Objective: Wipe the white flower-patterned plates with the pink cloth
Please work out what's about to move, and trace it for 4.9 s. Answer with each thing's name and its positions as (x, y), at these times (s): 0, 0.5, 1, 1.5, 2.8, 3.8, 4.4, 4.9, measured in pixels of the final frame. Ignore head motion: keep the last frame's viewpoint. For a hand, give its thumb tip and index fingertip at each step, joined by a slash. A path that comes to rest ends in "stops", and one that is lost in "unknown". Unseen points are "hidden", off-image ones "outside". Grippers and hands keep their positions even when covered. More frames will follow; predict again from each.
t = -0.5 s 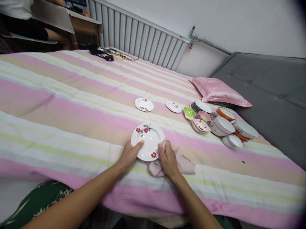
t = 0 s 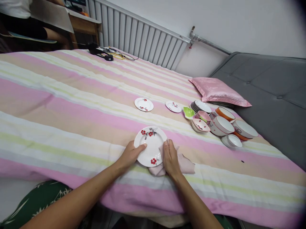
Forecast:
white plate with red flowers: (151, 146) (148, 162) (146, 173) (150, 161) (145, 141) stops
pink cloth: (181, 163) (180, 162) (177, 158) (182, 162) (164, 161) (189, 153) (174, 146) (176, 155)
left hand: (148, 144)/(150, 140) (147, 157)/(151, 156) (145, 167)/(147, 169) (148, 155)/(152, 155) (143, 139)/(144, 138) stops
right hand: (166, 143)/(164, 149) (162, 145)/(159, 151) (154, 150)/(154, 157) (163, 143)/(160, 150) (164, 150)/(166, 138) (206, 137)/(205, 136) (160, 153)/(157, 145) (154, 157)/(148, 153)

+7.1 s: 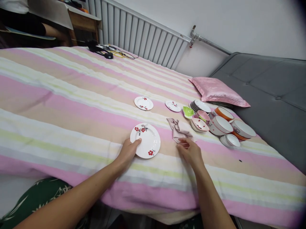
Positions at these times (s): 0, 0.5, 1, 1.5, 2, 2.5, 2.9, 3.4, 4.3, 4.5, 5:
white plate with red flowers: (145, 141) (145, 141) (146, 141) (146, 141) (146, 142) (147, 148) (148, 150) (148, 150) (144, 140) (145, 140) (150, 143)
pink cloth: (179, 130) (180, 129) (211, 141) (195, 151) (200, 149) (174, 144) (174, 145) (175, 145) (177, 145) (175, 146) (177, 145)
left hand: (143, 138)/(144, 137) (142, 139)/(143, 137) (143, 139)/(144, 138) (144, 139)/(145, 137) (144, 139)/(145, 137) (146, 141)/(148, 146) (143, 136)/(150, 147) (142, 135)/(151, 141) (133, 130)/(142, 132) (134, 131)/(144, 134) (148, 142)/(151, 133)
right hand: (179, 144)/(180, 140) (196, 128)/(188, 129) (252, 145)/(243, 137) (232, 139)/(229, 138) (205, 136)/(205, 138) (147, 160)/(148, 160) (152, 155)/(143, 154) (145, 160)/(143, 142) (147, 164)/(144, 148) (141, 170)/(140, 149) (143, 156)/(150, 135)

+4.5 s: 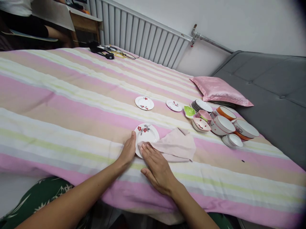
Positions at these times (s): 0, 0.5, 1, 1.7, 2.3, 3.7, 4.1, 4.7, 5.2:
white plate with red flowers: (146, 140) (150, 143) (147, 147) (158, 148) (164, 146) (160, 145) (158, 139) (158, 142) (158, 140)
pink cloth: (175, 146) (177, 145) (178, 143) (191, 141) (202, 142) (195, 141) (190, 143) (195, 142) (191, 143)
left hand: (134, 131)/(145, 133) (148, 141)/(152, 133) (152, 147)/(154, 137) (156, 146)/(156, 145) (158, 148)/(163, 138) (154, 144)/(157, 139) (149, 139)/(148, 140) (151, 143)/(157, 138) (149, 139)/(151, 137)
right hand: (141, 170)/(141, 148) (143, 156)/(150, 135) (148, 162)/(148, 136) (174, 139)/(170, 131) (182, 147)/(174, 143) (175, 145)/(167, 139) (170, 139)/(166, 135) (174, 144)/(167, 139) (172, 140)/(168, 140)

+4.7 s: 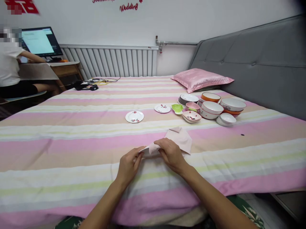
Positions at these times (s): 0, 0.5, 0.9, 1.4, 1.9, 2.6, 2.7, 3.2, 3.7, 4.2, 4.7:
left hand: (142, 154)/(147, 147) (140, 151)/(143, 149) (141, 152)/(144, 148) (142, 153)/(144, 148) (142, 153)/(144, 147) (142, 152)/(145, 147) (142, 153)/(145, 147) (140, 151)/(143, 150) (139, 150)/(141, 151) (142, 153)/(146, 147) (142, 151)/(145, 150)
right hand: (160, 148)/(154, 146) (160, 144)/(158, 145) (161, 146)/(154, 138) (151, 149)/(145, 142) (161, 143)/(154, 138) (157, 144)/(149, 142) (157, 143)/(151, 141) (158, 141)/(155, 139) (157, 141)/(160, 146) (153, 146)/(149, 146) (155, 144)/(152, 143)

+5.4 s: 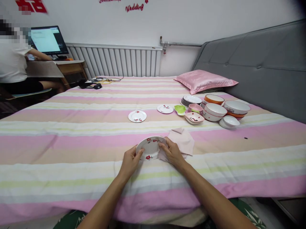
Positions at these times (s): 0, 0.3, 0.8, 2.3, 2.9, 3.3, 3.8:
white plate with red flowers: (150, 148) (150, 153) (150, 150) (152, 141) (152, 138) (160, 103) (154, 112)
pink cloth: (181, 142) (180, 141) (181, 141) (186, 140) (184, 137) (177, 120) (166, 125)
left hand: (144, 149)/(145, 150) (145, 154)/(148, 147) (143, 150)/(146, 144) (149, 141)/(145, 140) (146, 135)/(145, 136) (149, 97)/(155, 95) (146, 110)/(148, 107)
right hand: (161, 143)/(159, 144) (158, 148)/(152, 147) (159, 144)/(157, 143) (164, 141)/(164, 141) (163, 136)/(163, 138) (170, 99)/(168, 102) (162, 110)/(164, 108)

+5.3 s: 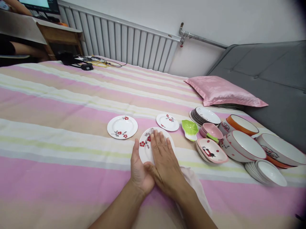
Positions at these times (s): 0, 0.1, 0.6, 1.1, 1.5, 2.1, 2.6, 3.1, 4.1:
white plate with red flowers: (156, 149) (154, 149) (137, 138) (150, 145) (143, 142) (144, 142) (153, 151) (150, 149) (169, 166)
pink cloth: (191, 185) (192, 185) (187, 189) (189, 185) (176, 187) (201, 166) (163, 147) (176, 163) (194, 162)
left hand: (140, 140)/(154, 133) (139, 139)/(151, 131) (119, 133)/(133, 128) (134, 137)/(146, 132) (127, 134)/(139, 127) (127, 134)/(137, 126) (140, 138)/(154, 136) (135, 140)/(145, 139) (156, 147)/(173, 141)
right hand: (142, 163)/(151, 135) (145, 158)/(156, 133) (127, 189)/(134, 149) (148, 160)/(153, 132) (166, 165)/(166, 158) (231, 132)/(221, 129) (153, 164)/(149, 165) (145, 161)/(138, 148) (165, 142)/(166, 131)

